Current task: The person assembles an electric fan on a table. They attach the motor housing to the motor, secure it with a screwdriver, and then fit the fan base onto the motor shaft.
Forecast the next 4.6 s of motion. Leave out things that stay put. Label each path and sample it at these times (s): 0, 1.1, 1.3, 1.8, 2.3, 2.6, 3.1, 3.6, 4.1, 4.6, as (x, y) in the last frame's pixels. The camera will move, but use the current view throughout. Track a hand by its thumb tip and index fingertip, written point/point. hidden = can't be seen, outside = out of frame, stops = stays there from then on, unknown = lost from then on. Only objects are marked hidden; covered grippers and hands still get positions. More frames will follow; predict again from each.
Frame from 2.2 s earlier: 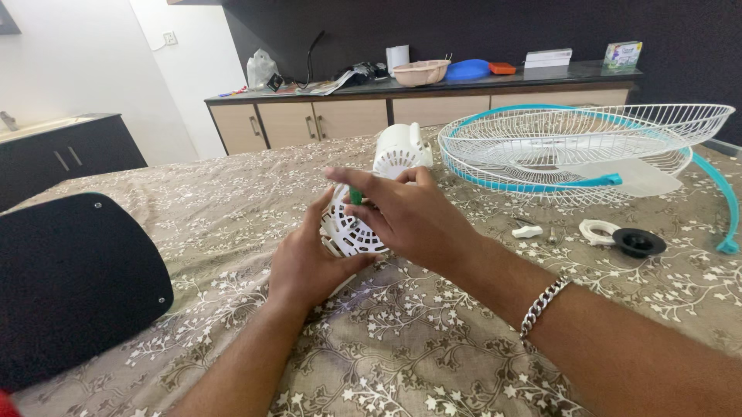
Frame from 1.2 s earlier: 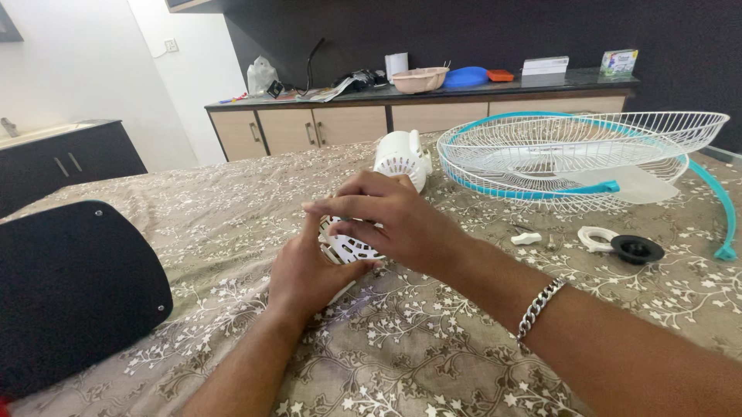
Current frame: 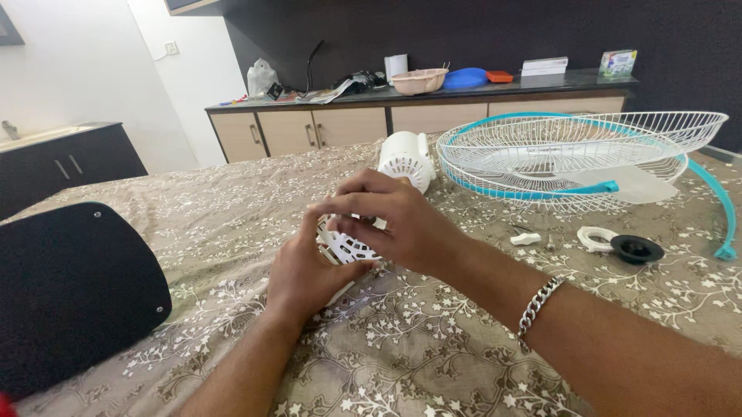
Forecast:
right hand: (333, 229)/(317, 211) (328, 224)/(302, 192) (336, 235)/(314, 192) (334, 231)/(308, 191) (341, 233)/(317, 201) (335, 239)/(312, 210) (341, 235)/(320, 198) (336, 241)/(316, 212) (340, 236)/(319, 186) (339, 224)/(312, 175)

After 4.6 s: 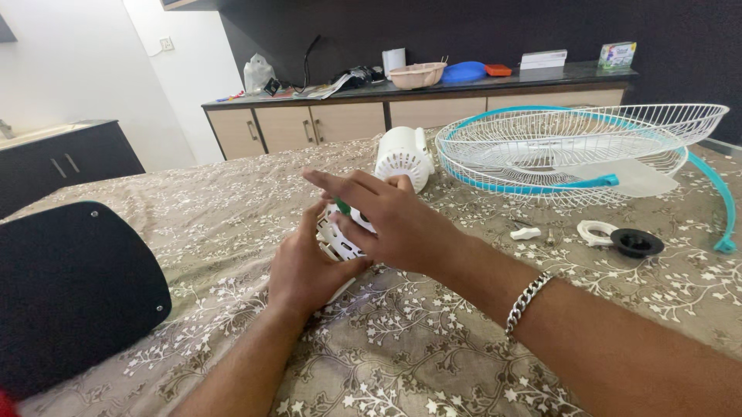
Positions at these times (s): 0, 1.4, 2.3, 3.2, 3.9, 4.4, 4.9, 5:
fan motor with white perforated plate: (343, 235) (379, 232) (363, 234) (367, 233) (354, 233) (362, 231) (335, 219) (335, 219)
green-handled screwdriver: (342, 207) (449, 179) (470, 236) hidden (481, 239) stops
left hand: (372, 261)/(325, 201) (364, 276)/(344, 206) (318, 273)/(304, 221) (310, 263)/(304, 226) (311, 274)/(315, 217) (374, 256)/(369, 244) (324, 223)/(326, 214) (320, 223)/(325, 218)
right hand: (336, 220)/(308, 170) (442, 188)/(425, 198) (455, 236)/(464, 215) (415, 264)/(410, 239) (408, 274)/(408, 258) (413, 280)/(414, 271) stops

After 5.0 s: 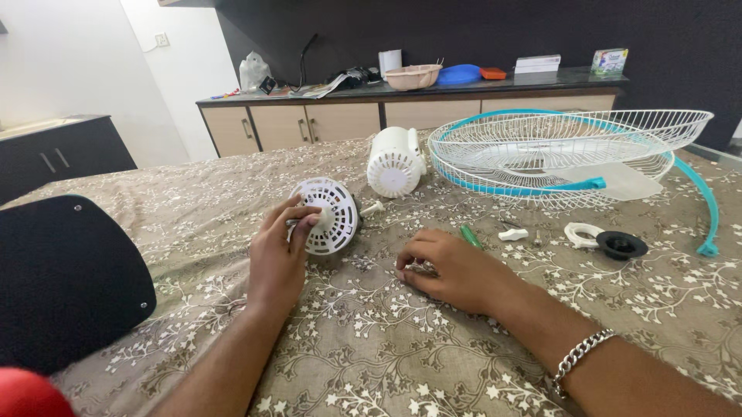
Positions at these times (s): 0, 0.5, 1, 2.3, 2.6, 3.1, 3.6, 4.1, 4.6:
fan motor with white perforated plate: (327, 217) (319, 215) (322, 209) (345, 222) (343, 229) (347, 232) (342, 236) stops
white plastic motor housing: (395, 162) (395, 162) (395, 162) (395, 162) (395, 162) (395, 162) (389, 160) (383, 160) (355, 164)
left hand: (313, 221)/(317, 216) (282, 209)/(293, 212) (248, 206)/(267, 211) (341, 244)/(337, 230) (351, 260)/(309, 200) (362, 250)/(311, 203) (353, 254)/(308, 207) (346, 255)/(305, 208) (344, 257)/(304, 211)
right hand: (403, 278)/(403, 268) (402, 279)/(404, 270) (402, 272)/(404, 254) (403, 273)/(405, 263) (403, 272)/(402, 262) (410, 245)/(410, 231) (383, 169)/(428, 131) (388, 178)/(417, 120) (370, 190)/(385, 135)

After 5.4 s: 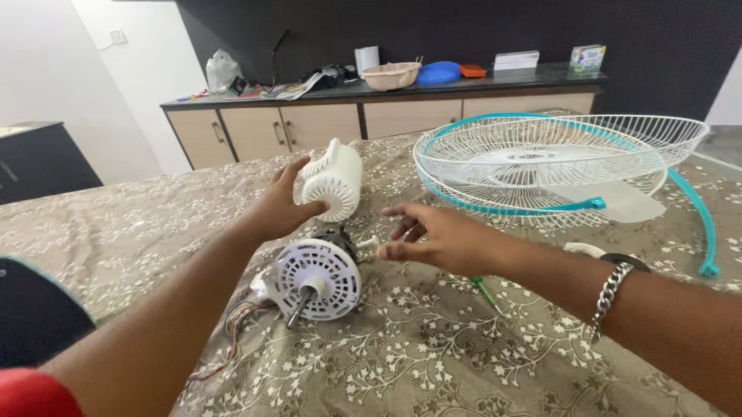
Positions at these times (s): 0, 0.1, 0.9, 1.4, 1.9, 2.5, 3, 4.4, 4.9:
fan motor with white perforated plate: (317, 276) (317, 276) (317, 276) (317, 276) (317, 276) (317, 276) (317, 276) (321, 288) (331, 287)
white plastic motor housing: (332, 182) (331, 182) (338, 140) (441, 190) (420, 237) (395, 223) (421, 261) (466, 251) (471, 251)
left hand: (326, 208)/(306, 157) (332, 204)/(308, 149) (334, 146)/(328, 154) (349, 189)/(339, 194) (306, 271)/(287, 236) (354, 230)/(350, 214) (344, 222)/(344, 201) (284, 258)/(298, 274) (300, 264)/(307, 278)
right hand: (382, 256)/(386, 213) (394, 266)/(394, 230) (421, 270)/(424, 233) (491, 213)/(478, 199) (494, 226)/(436, 243) (488, 249)/(448, 209) (483, 226)/(467, 211) (516, 206)/(512, 212) (521, 207)/(523, 212)

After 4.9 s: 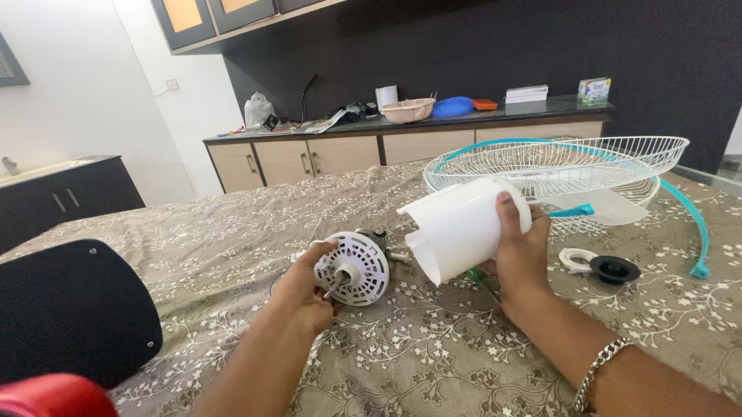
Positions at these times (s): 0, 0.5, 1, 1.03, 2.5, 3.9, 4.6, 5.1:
fan motor with white perforated plate: (354, 268) (356, 265) (347, 262) (345, 261) (340, 292) (337, 302) (329, 309) (336, 307)
white plastic motor housing: (464, 228) (461, 229) (464, 226) (464, 226) (388, 255) (383, 261) (376, 274) (380, 267)
left hand: (330, 244)/(334, 259) (330, 227)/(350, 248) (299, 237)/(333, 249) (295, 238)/(331, 248) (315, 245)/(349, 257) (307, 240)/(339, 249) (308, 247)/(339, 253) (310, 251)/(336, 254)
right hand: (505, 196)/(512, 205) (502, 196)/(520, 204) (507, 198)/(520, 202) (511, 197)/(520, 202) (427, 220)/(428, 222) (434, 210)/(413, 217) (420, 224)/(404, 224) (423, 224)/(415, 222)

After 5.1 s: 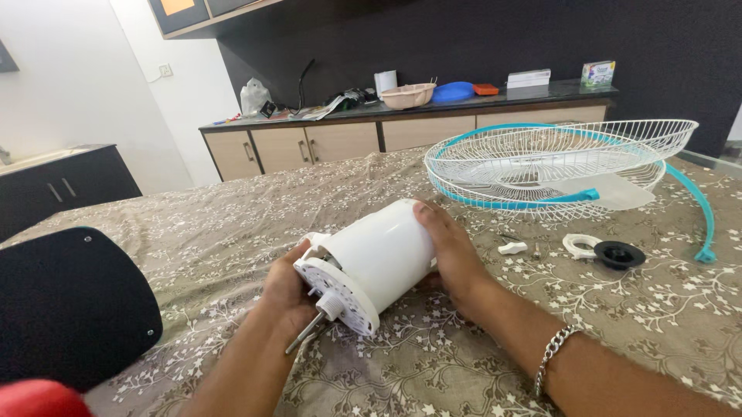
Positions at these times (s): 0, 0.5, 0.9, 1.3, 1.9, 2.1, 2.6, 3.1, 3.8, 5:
fan motor with white perforated plate: (336, 295) (328, 299) (342, 307) (341, 304) (333, 301) (332, 297) (335, 291) (349, 250) (383, 224) (376, 229)
white plastic motor housing: (380, 255) (371, 262) (374, 267) (371, 266) (364, 268) (362, 265) (363, 260) (388, 265) (384, 276) (408, 241)
left hand: (309, 239)/(336, 243) (307, 239)/(342, 245) (311, 234)/(347, 249) (313, 243)/(336, 253) (291, 289)/(292, 247) (317, 316)/(319, 245) (325, 317)/(311, 243) (332, 301)/(314, 224) (357, 278)/(337, 204) (387, 286)/(354, 176)
right hand: (424, 211)/(416, 210) (412, 216)/(407, 208) (417, 221)/(404, 211) (410, 226)/(402, 206) (381, 254)/(380, 217) (381, 343)/(363, 235) (380, 322)/(353, 234) (369, 301)/(385, 198) (382, 280)/(413, 186) (377, 294)/(401, 185)

